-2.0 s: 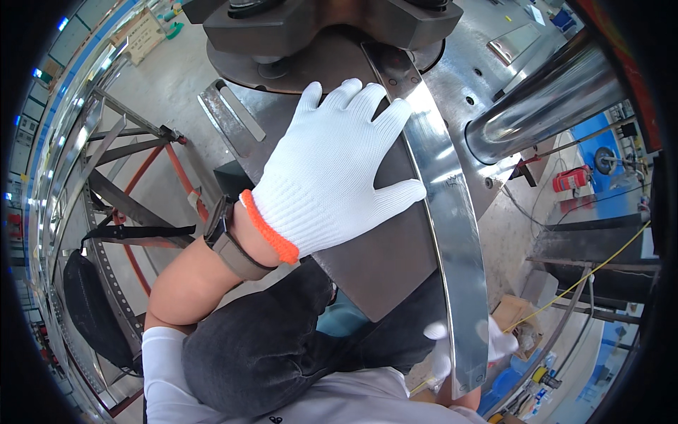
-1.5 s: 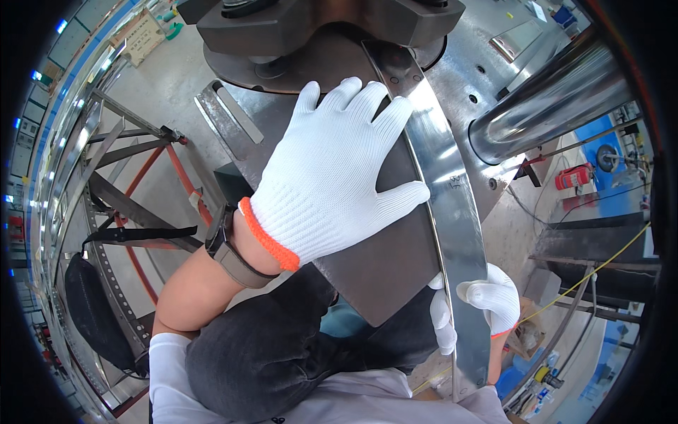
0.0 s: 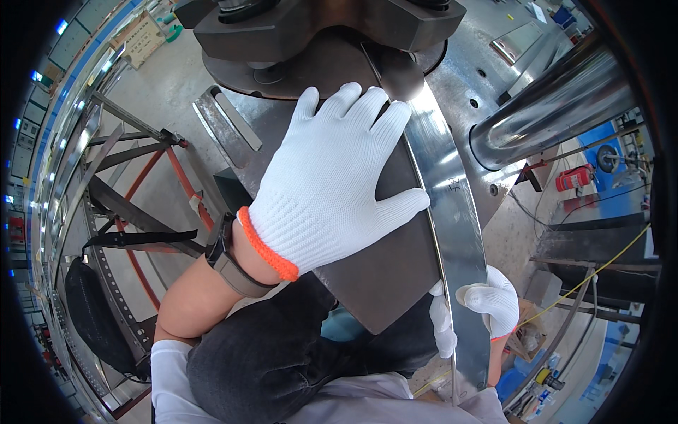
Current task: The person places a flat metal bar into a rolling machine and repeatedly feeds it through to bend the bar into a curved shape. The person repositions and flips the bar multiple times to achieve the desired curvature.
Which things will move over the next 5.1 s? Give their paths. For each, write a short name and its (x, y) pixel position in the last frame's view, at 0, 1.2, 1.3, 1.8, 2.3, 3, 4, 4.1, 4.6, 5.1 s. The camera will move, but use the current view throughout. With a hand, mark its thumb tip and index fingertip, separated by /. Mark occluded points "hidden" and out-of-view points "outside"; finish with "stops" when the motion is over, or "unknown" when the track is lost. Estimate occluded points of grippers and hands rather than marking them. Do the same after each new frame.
left hand: (405, 193)/(399, 108) (404, 194)/(400, 108) (404, 194)/(401, 108) (406, 194)/(400, 108) (406, 192)/(401, 107) (407, 192)/(401, 106) (402, 194)/(404, 128) (402, 195)/(405, 127) (403, 194)/(409, 128) (398, 202)/(418, 133)
right hand: (467, 295)/(435, 280) (473, 297)/(433, 286) (473, 298)/(434, 287) (473, 297)/(434, 286) (474, 295)/(434, 286) (475, 295)/(435, 284) (486, 327)/(429, 289) (483, 328)/(430, 286) (481, 333)/(429, 289) (481, 341)/(431, 291)

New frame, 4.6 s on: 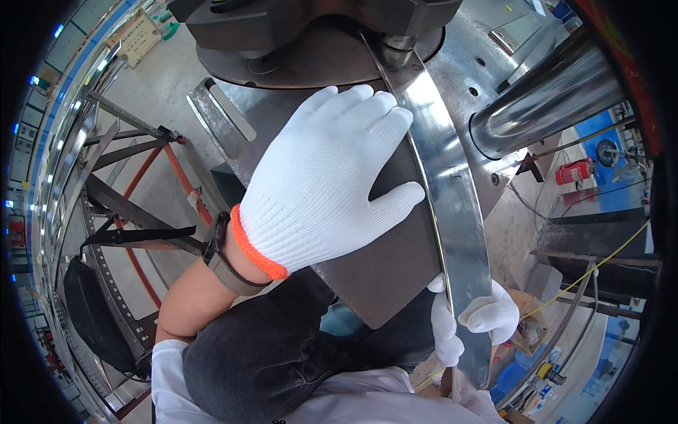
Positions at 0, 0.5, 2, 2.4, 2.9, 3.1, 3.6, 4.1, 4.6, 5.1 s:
left hand: (401, 185)/(407, 117) (397, 194)/(416, 122) stops

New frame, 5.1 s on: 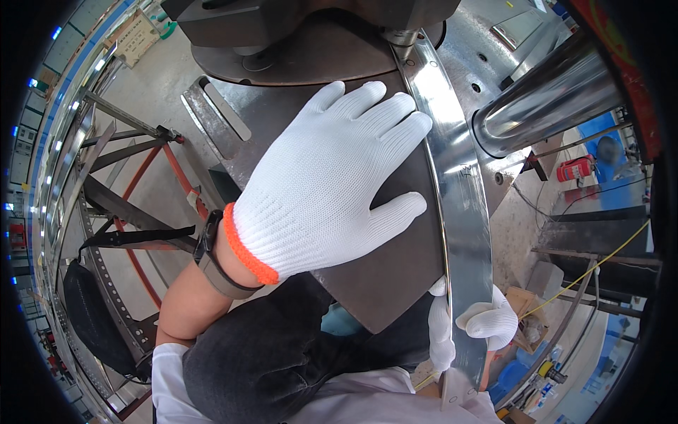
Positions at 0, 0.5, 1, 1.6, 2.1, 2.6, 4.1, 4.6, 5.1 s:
right hand: (476, 328)/(438, 283) (469, 372)/(444, 337) (460, 400)/(442, 356) (470, 369)/(448, 325) (471, 324)/(434, 285) (472, 322)/(427, 288) (470, 318)/(425, 288) (472, 319)/(426, 289) (470, 316)/(431, 283)

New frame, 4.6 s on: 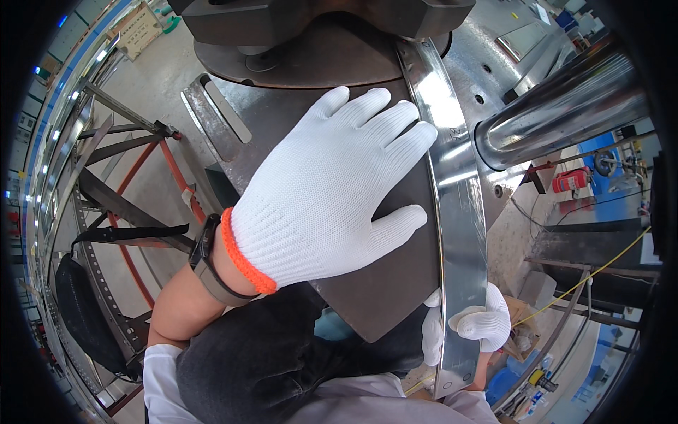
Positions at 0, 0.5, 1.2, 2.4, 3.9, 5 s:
right hand: (468, 329)/(423, 299) (467, 326)/(428, 292) (464, 326)/(419, 293) (475, 355)/(428, 295) (470, 357)/(414, 301) (484, 308)/(426, 293)

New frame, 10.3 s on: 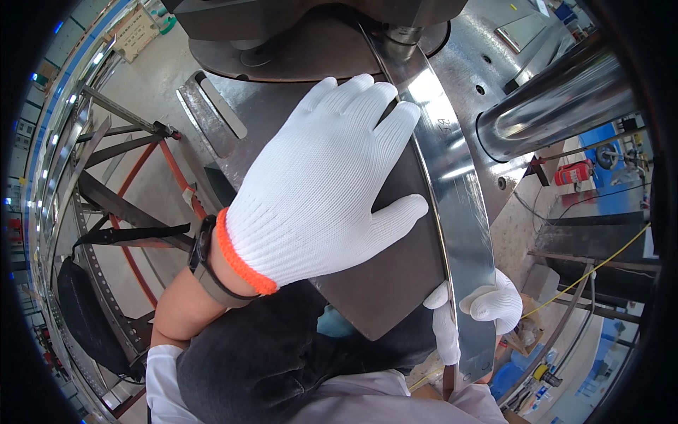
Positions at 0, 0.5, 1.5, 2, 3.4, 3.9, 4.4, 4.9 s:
shiny flat metal bar: (456, 191) (455, 191) (456, 190) (460, 196) (300, 274) (285, 230) (271, 216) (239, 202)
left hand: (400, 197)/(409, 112) (401, 198)/(413, 111) (397, 180)/(396, 138) (361, 171)/(357, 169) (129, 240)/(145, 220) (112, 280)/(120, 270) (106, 298)/(116, 291) (136, 305)/(127, 264)
right hand: (486, 312)/(429, 288) (489, 303)/(434, 271) (469, 375)/(452, 328) (472, 373)/(450, 334) (534, 271)/(510, 280) (449, 221)/(448, 234) (472, 199)/(462, 226) (424, 147)/(412, 129)

